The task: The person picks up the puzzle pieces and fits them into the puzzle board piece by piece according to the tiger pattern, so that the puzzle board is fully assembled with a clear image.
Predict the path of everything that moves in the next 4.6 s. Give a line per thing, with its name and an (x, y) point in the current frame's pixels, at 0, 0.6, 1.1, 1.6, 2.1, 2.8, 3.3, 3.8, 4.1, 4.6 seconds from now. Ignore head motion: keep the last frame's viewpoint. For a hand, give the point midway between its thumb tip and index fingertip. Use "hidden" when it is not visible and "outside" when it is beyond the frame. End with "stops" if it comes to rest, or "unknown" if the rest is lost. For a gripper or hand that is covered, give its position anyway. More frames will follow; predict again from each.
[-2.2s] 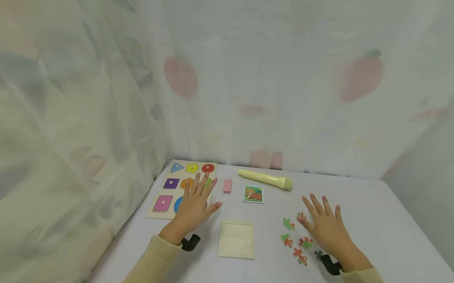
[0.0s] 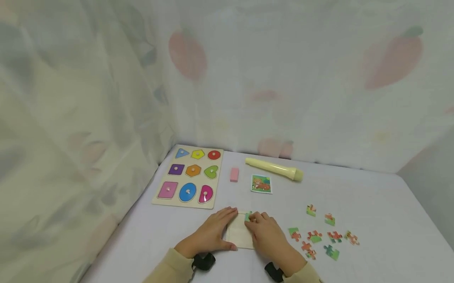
green and orange jigsaw piece: (330, 219) (330, 219) (330, 219) (328, 217) (330, 217) (270, 220) (252, 222) (242, 219) (240, 218) (239, 217)
right hand: (243, 229) (244, 227) (243, 227) (322, 215) (325, 219) (265, 216) (245, 215) (235, 215) (237, 217) (243, 228)

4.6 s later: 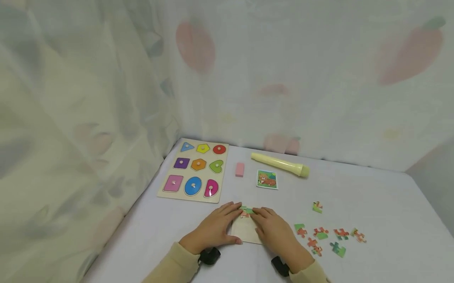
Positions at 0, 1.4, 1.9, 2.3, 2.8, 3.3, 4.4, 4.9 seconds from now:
green and orange jigsaw piece: (317, 207) (317, 207) (315, 207) (283, 216) (238, 229) stops
green and orange jigsaw piece: (301, 230) (301, 230) (301, 230) (301, 230) (301, 230) (300, 228) (260, 229) (258, 229)
right hand: (248, 223) (251, 218) (307, 210) unknown

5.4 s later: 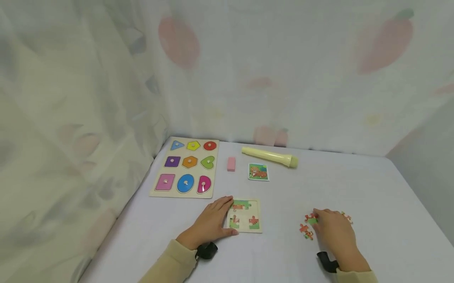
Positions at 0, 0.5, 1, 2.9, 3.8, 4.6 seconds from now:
orange jigsaw piece with green edge: (311, 219) (294, 213) (253, 210) (243, 224) stops
orange jigsaw piece: (306, 231) (306, 231) (306, 231) hidden (248, 212) (242, 209)
right hand: (307, 220) (290, 218) (246, 208) unknown

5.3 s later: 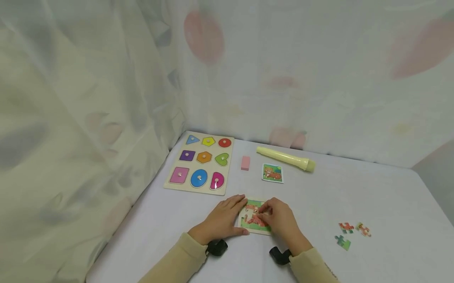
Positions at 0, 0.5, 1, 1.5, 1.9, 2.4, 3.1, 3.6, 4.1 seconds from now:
green and teal jigsaw piece: (343, 242) (343, 242) (343, 247) (342, 252) (339, 252) (310, 239) (270, 221) (269, 207) (265, 207)
right hand: (254, 216) (252, 220) (305, 233) (333, 254) (328, 253) (255, 243) (267, 218) (267, 206) (262, 207)

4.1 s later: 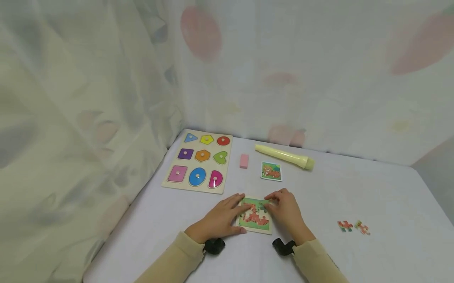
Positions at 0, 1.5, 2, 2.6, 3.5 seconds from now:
orange jigsaw piece with teal tips: (345, 226) hidden (342, 236) (296, 203) (263, 213)

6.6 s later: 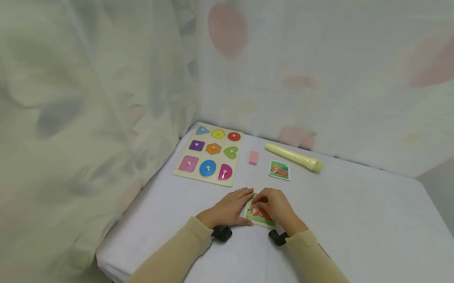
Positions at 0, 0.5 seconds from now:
right hand: (251, 206) (247, 217)

